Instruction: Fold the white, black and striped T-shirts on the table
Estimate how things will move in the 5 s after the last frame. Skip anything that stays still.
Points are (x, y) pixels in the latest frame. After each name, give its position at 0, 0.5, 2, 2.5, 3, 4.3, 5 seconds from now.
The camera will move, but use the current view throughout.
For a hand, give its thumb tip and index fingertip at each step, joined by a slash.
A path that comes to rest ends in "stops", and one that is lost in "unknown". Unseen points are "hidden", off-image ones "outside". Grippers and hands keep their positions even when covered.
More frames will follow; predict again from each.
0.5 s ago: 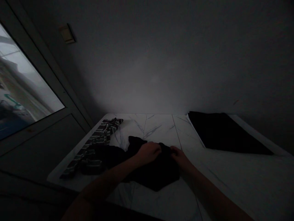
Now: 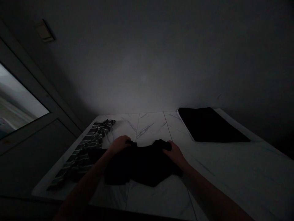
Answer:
black T-shirt: (142, 164) (142, 161) (125, 121) (130, 99) (128, 145) (147, 155) (147, 156)
left hand: (129, 145)/(131, 143) (113, 150)/(109, 152) (88, 54)/(89, 58) (86, 65)/(86, 68) (38, 29)/(49, 41) (140, 124)/(140, 119) (117, 169)/(118, 160)
right hand: (162, 149)/(163, 144) (171, 146)/(167, 138) (173, 73)/(177, 74) (192, 51)/(200, 52) (235, 10)/(234, 25) (153, 123)/(153, 119) (180, 168)/(180, 157)

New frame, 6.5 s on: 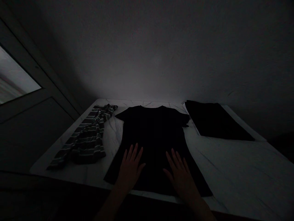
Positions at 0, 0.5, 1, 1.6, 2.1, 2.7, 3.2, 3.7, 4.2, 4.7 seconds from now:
black T-shirt: (154, 147) (150, 146) (149, 140) (149, 140) (150, 142) (154, 141) (153, 138) (152, 143) stops
left hand: (142, 162)/(143, 148) (120, 117)/(120, 116) (121, 116)/(119, 116) (115, 114)/(113, 112) (134, 115)/(136, 111) (139, 115)/(139, 111) (182, 125)/(179, 117) (183, 128)/(181, 122) (156, 155)/(157, 147) (179, 175)/(186, 170)
right hand: (164, 169)/(166, 153) (147, 133)/(144, 128) (130, 114)/(130, 110) (128, 115)/(130, 109) (132, 115)/(131, 110) (185, 116)/(186, 114) (185, 112)/(186, 110) (168, 115)/(166, 111) (166, 148)/(166, 142) (191, 179)/(187, 178)

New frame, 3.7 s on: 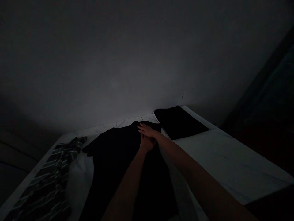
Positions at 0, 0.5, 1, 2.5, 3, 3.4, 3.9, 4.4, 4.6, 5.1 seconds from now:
black T-shirt: (126, 169) (126, 169) (128, 173) (128, 173) (128, 173) (130, 176) (132, 174) (130, 173) stops
left hand: (157, 140)/(155, 134) (135, 184)/(134, 173) (160, 199)/(165, 190) outside (107, 159)/(106, 151) (95, 147)/(91, 142) (92, 144)/(94, 141) (104, 160)/(105, 151) (103, 179)/(101, 166) (90, 210)/(92, 201)
right hand: (141, 131)/(139, 127) (143, 171)/(141, 163) (173, 199)/(169, 198) (144, 189)/(140, 171) (171, 203)/(162, 182) (102, 201)/(95, 188) (100, 212)/(90, 197) (102, 180)/(98, 175) (105, 156)/(104, 151) (94, 147)/(90, 147)

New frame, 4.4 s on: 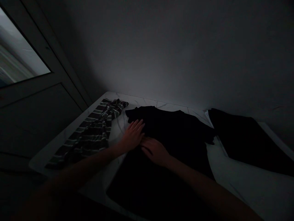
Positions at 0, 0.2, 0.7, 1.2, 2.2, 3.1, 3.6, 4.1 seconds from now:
black T-shirt: (168, 160) (168, 160) (166, 159) (175, 163) (171, 161) (179, 161) (179, 161) (176, 157)
left hand: (143, 132)/(145, 124) (137, 147)/(137, 135) (125, 165)/(126, 159) (137, 187)/(148, 176) (158, 114)/(158, 110) (157, 143)/(160, 133) (157, 203)/(161, 179) (224, 138)/(216, 130)
right hand: (140, 149)/(136, 142) (142, 127)/(142, 122) (132, 114)/(128, 111) (160, 106)/(159, 104) (172, 117)/(167, 114) (157, 158)/(156, 149) (175, 208)/(169, 183) (211, 176)/(211, 171)

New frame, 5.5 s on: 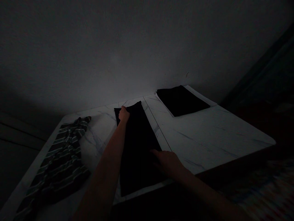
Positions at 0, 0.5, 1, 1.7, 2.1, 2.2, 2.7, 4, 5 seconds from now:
black T-shirt: (138, 144) (138, 145) (138, 145) (138, 146) (137, 143) (137, 143) (139, 148) (141, 151) (136, 131)
left hand: (127, 114)/(126, 109) (141, 123)/(144, 119) (153, 156)/(155, 142) (128, 110)/(127, 110) (125, 111)/(124, 110) (125, 111)/(124, 110) (132, 118)/(134, 115) (133, 212)/(142, 207) (119, 118)/(119, 114)
right hand: (157, 163)/(151, 152) (166, 181)/(153, 174) (135, 118)/(135, 113) (139, 116)/(139, 111) (139, 111)/(139, 106) (138, 111)/(138, 106) (136, 115)/(134, 111) (182, 192)/(170, 192) (142, 111)/(142, 109)

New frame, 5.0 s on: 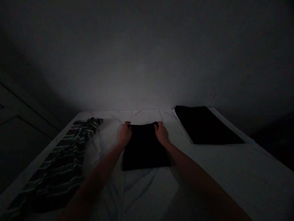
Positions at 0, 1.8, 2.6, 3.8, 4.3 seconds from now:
black T-shirt: (145, 146) (145, 145) (215, 125) (198, 122) (198, 122)
left hand: (130, 127)/(131, 123) (136, 145)/(133, 134) (201, 122)/(190, 112) (202, 131)/(197, 122) (86, 145)/(83, 139)
right hand: (156, 125)/(157, 122) (154, 138)/(156, 137) (216, 118)/(215, 118) unknown

